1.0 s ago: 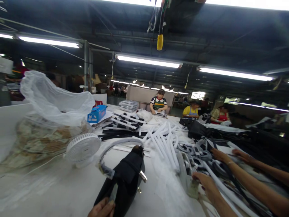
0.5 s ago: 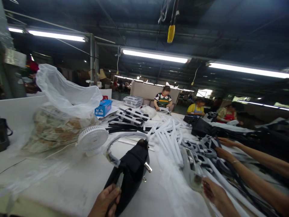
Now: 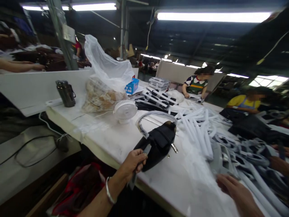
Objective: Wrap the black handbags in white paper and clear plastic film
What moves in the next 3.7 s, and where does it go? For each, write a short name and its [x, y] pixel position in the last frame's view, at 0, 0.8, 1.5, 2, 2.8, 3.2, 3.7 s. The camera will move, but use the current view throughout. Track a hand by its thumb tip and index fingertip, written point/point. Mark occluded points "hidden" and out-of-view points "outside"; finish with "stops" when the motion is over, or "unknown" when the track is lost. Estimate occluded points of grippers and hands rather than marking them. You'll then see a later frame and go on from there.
left hand: [148, 154]/[144, 158] [147, 152]/[143, 157] [143, 148]/[141, 157] [145, 153]/[143, 161] [146, 154]/[143, 161] [142, 155]/[143, 160] [144, 152]/[141, 159]

